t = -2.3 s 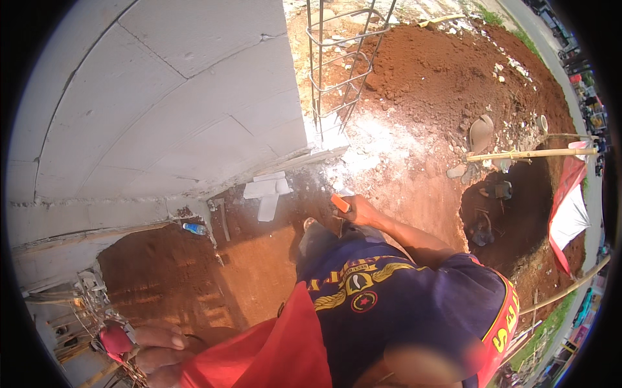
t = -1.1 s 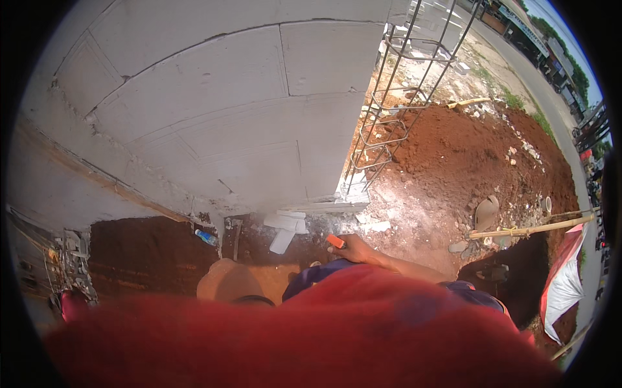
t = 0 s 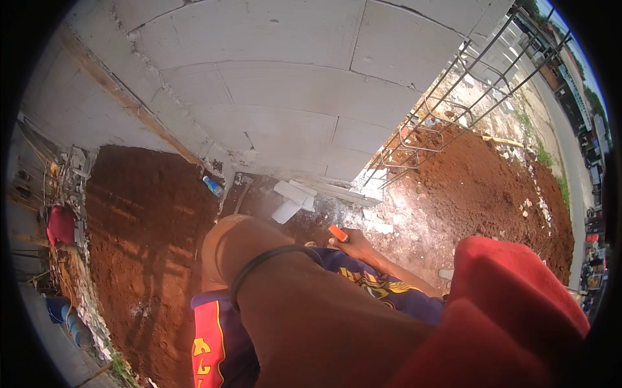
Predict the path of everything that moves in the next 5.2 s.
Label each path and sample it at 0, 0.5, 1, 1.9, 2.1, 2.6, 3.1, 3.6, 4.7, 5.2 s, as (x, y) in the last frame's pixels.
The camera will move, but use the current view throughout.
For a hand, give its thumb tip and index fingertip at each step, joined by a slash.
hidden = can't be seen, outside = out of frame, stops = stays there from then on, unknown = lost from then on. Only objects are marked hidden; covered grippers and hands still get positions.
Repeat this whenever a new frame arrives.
hand saw with orange handle: (338, 233) (334, 233) (372, 211) (462, 228) (451, 209) (467, 152) (441, 168) (453, 169) (455, 133) (456, 125)
red cloth: (501, 325) (257, 306) hidden hidden hidden hidden hidden hidden hidden hidden
left hand: (333, 330)/(346, 308) (203, 329)/(213, 313) (94, 219)/(102, 203) (431, 149)/(443, 169) (432, 132)/(439, 148) (442, 94)/(443, 114) (420, 108)/(427, 122) (428, 116)/(435, 128) (433, 105)/(440, 111) (436, 106)/(443, 112)
right hand: (331, 243)/(335, 241) (328, 242)/(333, 241) (364, 219)/(366, 213) (474, 269)/(476, 257) (467, 246)/(473, 235) (475, 184)/(478, 182) (461, 189)/(467, 175) (479, 179)/(480, 174) (474, 150)/(475, 146) (476, 147)/(478, 147)

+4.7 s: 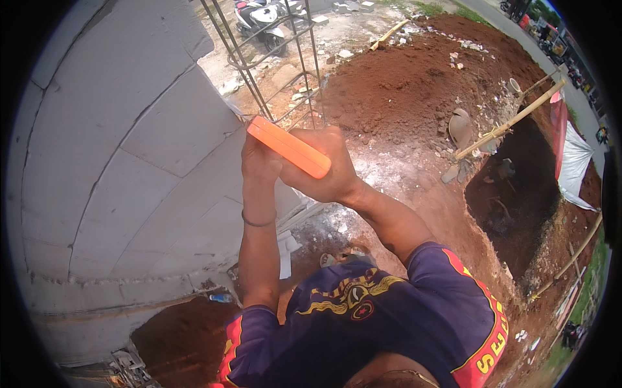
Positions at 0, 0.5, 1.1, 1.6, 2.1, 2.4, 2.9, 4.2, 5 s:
hand saw with orange handle: (280, 143) (272, 139) (279, 129) (286, 146) (297, 156) (276, 160) (292, 175) (306, 169) (288, 167)
left hand: (255, 128)/(265, 125) (255, 128)/(266, 125) (255, 116)/(263, 112) (266, 135)/(271, 134) (265, 136)/(273, 141) (259, 140)/(266, 143) (290, 168)/(294, 168) (303, 169)/(305, 170) (285, 157)/(291, 159)
right hand: (285, 167)/(287, 155) (281, 165)/(288, 156) (289, 157)/(284, 144) (293, 172)/(298, 166) (303, 174)/(302, 164) (294, 180)/(288, 167) (294, 193)/(298, 184) (300, 183)/(303, 176) (284, 181)/(288, 173)

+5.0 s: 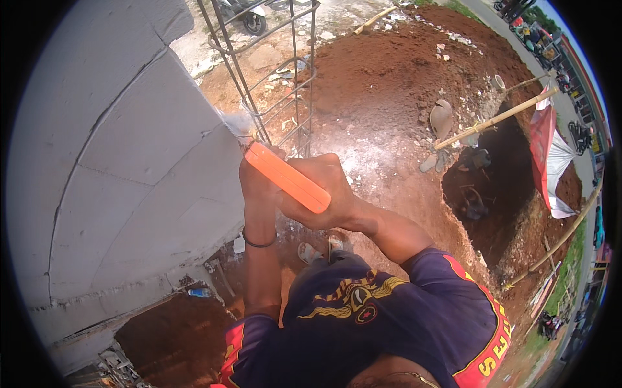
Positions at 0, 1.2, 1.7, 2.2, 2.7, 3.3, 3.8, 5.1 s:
hand saw with orange handle: (277, 172) (282, 166) (287, 161) (290, 153) (283, 154) (271, 151) (265, 147) (298, 183)
left hand: (271, 156)/(277, 158) (278, 156)/(277, 152) (276, 148)/(275, 147) (248, 129)/(266, 128) (253, 120)/(266, 126) (249, 126)/(259, 129) (263, 115)/(267, 116) (231, 102)/(239, 115)
right hand: (278, 197)/(283, 187) (280, 188)/(284, 180) (289, 189)/(293, 179) (290, 191)/(288, 173) (285, 190)/(283, 171) (276, 192)/(283, 179) (275, 197)/(282, 179) (311, 236)/(322, 215)

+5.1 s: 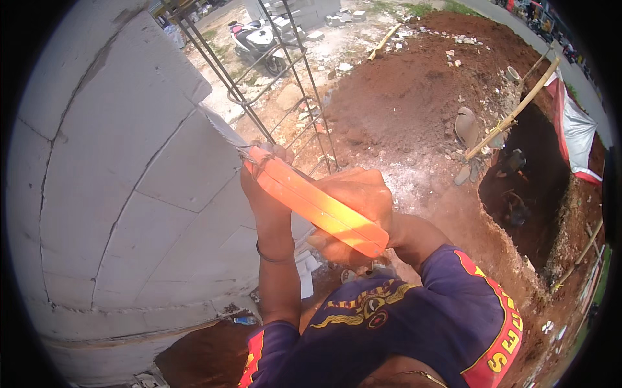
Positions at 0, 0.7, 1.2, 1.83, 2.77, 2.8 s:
hand saw with orange handle: (296, 192) (308, 203) (262, 181) (299, 199) (268, 162) (276, 170)
left hand: (249, 142)/(255, 150) (244, 152)/(260, 138) (245, 149)/(253, 150) (244, 143)/(255, 136) (238, 143)/(248, 147) (241, 143)/(252, 145)
right hand: (299, 222)/(302, 205) (317, 223)/(336, 210) (296, 206)/(315, 193) (315, 216)/(329, 201) (296, 204)/(309, 189) (300, 205)/(312, 191)

